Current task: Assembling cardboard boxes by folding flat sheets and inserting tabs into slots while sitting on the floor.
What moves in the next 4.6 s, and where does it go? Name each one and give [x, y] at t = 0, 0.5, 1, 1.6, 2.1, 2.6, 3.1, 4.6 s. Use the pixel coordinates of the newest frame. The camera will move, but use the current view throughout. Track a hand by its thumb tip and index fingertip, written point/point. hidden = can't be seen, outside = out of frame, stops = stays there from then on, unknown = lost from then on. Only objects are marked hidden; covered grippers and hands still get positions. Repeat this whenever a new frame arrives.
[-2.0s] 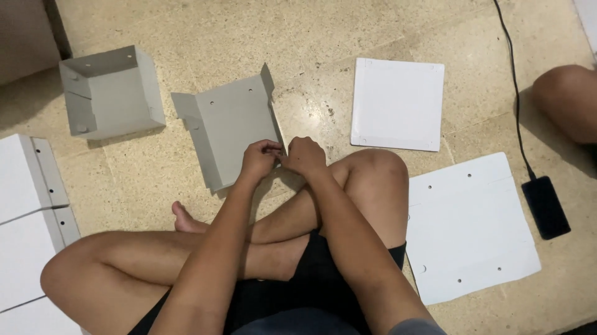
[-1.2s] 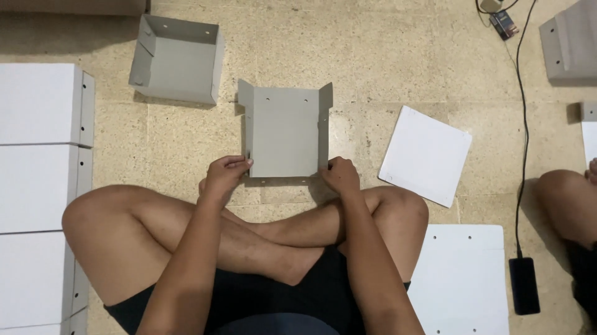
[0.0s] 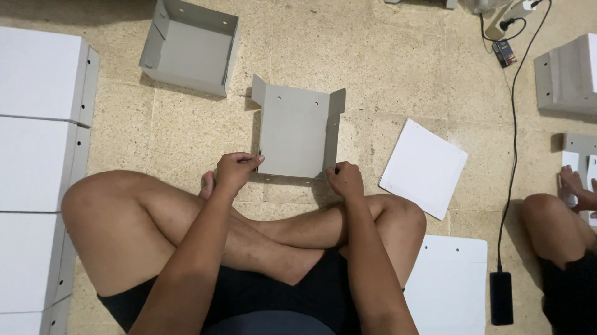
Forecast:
right hand: [332, 168]/[336, 181] [266, 170]/[274, 166] [250, 166]/[258, 162] [264, 165]/[268, 160] [268, 166]/[270, 161] [268, 165]/[271, 160] [270, 167]/[269, 157] [272, 166]/[271, 155]

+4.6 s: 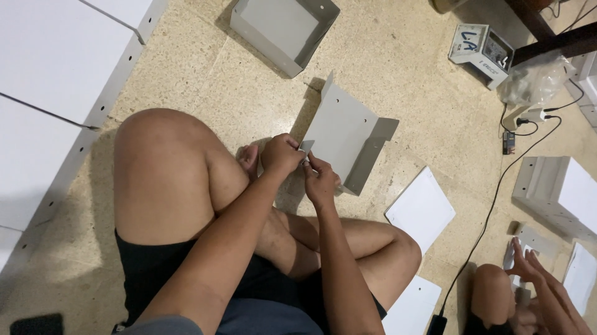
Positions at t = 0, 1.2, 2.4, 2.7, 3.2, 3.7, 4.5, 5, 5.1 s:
grey cardboard box with folding flaps: [343, 138] [342, 132] [347, 136] [350, 144] [350, 148] [353, 150] [355, 150] stops
left hand: [299, 156]/[296, 150] [301, 153]/[299, 149] [306, 155]/[299, 157] [306, 158]/[301, 161] [304, 160]/[296, 168] [308, 160]/[297, 168] [312, 171]/[292, 177] [309, 146]/[298, 151] [313, 145]/[301, 152]
right hand: [308, 165]/[310, 154] [306, 156]/[307, 157] [346, 166]/[349, 170] [360, 189]/[362, 193] [364, 192]/[365, 203] [363, 195]/[363, 206] [374, 186]/[380, 175] [356, 193]/[353, 189] [356, 193]/[353, 189]

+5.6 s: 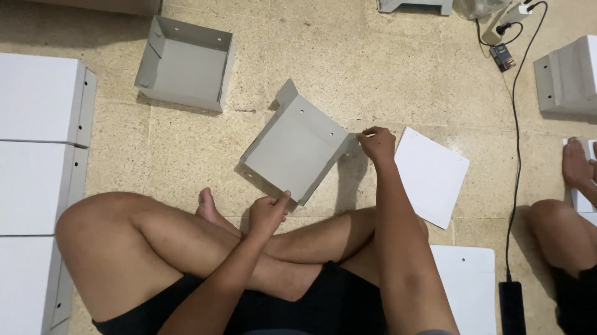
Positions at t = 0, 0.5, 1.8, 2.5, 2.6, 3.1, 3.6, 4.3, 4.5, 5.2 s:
grey cardboard box with folding flaps: [295, 149] [292, 147] [287, 141] [286, 142] [287, 143] [291, 149] [290, 150] [291, 151] [290, 151] [295, 124]
left hand: [288, 196]/[285, 210] [261, 179]/[256, 182] [296, 170]/[290, 176] [246, 137]/[246, 139] [249, 137]/[247, 138] [242, 184]/[219, 167] [248, 194]/[247, 189] [244, 199]/[245, 191] [243, 196]/[245, 189] [253, 139]/[247, 132]
right hand: [362, 138]/[366, 135] [352, 169]/[353, 173] [320, 106]/[318, 104] [328, 168]/[328, 170] [326, 170]/[326, 173] [332, 192]/[340, 184] [322, 195]/[323, 192] [318, 212]/[325, 194] [320, 208]/[324, 193] [327, 153]/[341, 144]

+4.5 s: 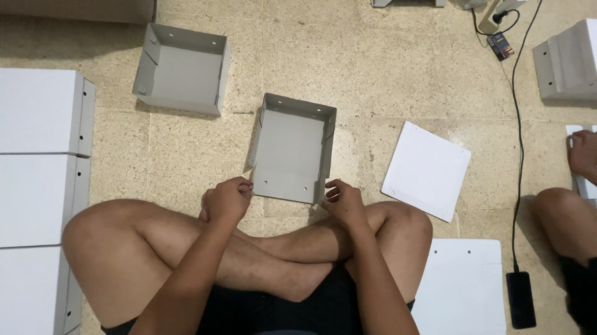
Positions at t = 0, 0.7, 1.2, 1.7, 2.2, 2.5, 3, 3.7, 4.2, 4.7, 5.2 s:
grey cardboard box with folding flaps: [292, 149] [295, 121] [290, 134] [278, 169] [273, 167] stops
left hand: [247, 195]/[249, 188] [254, 138]/[248, 131] [249, 152]/[245, 158] [237, 190]/[232, 198] [232, 189]/[231, 197] [230, 190]/[230, 197] [270, 177]/[263, 178] [318, 187]/[312, 182] [318, 188]/[311, 183] [318, 187]/[311, 182] [310, 184]/[305, 183]
right hand: [324, 204]/[327, 189] [328, 149]/[342, 139] [330, 156]/[331, 163] [318, 190]/[323, 195] [312, 188]/[317, 198] [311, 188]/[317, 201] [314, 188]/[319, 202] [314, 198]/[319, 200] [318, 197]/[318, 193] [322, 195]/[321, 192] [323, 191]/[323, 194]

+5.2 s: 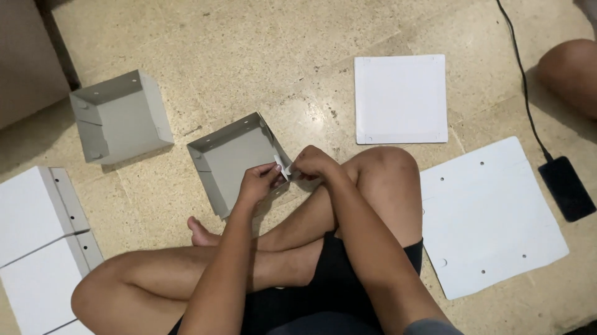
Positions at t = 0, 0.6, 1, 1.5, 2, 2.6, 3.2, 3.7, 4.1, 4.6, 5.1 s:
left hand: [279, 169]/[278, 168] [278, 168]/[278, 172] [278, 167]/[279, 172] [278, 168]/[277, 173] [278, 168]/[278, 173] [278, 167]/[279, 172] [283, 177]/[282, 171] [282, 181]/[285, 177] [283, 178]/[286, 172] [229, 189]/[230, 182] [206, 199]/[207, 199]

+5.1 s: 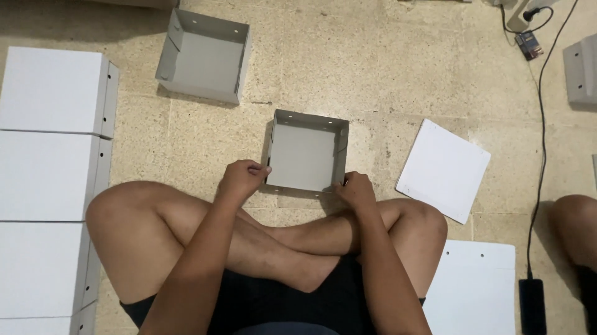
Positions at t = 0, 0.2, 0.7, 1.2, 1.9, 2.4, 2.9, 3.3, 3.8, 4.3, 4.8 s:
right hand: [338, 183]/[344, 188] [340, 184]/[344, 189] [341, 179]/[346, 188] [340, 163]/[350, 168] [267, 174]/[273, 173] [273, 176]/[276, 174] [274, 176]/[277, 172] [277, 177]/[281, 172] [276, 175]/[280, 171] [278, 170]/[278, 174] [282, 170]/[282, 170]

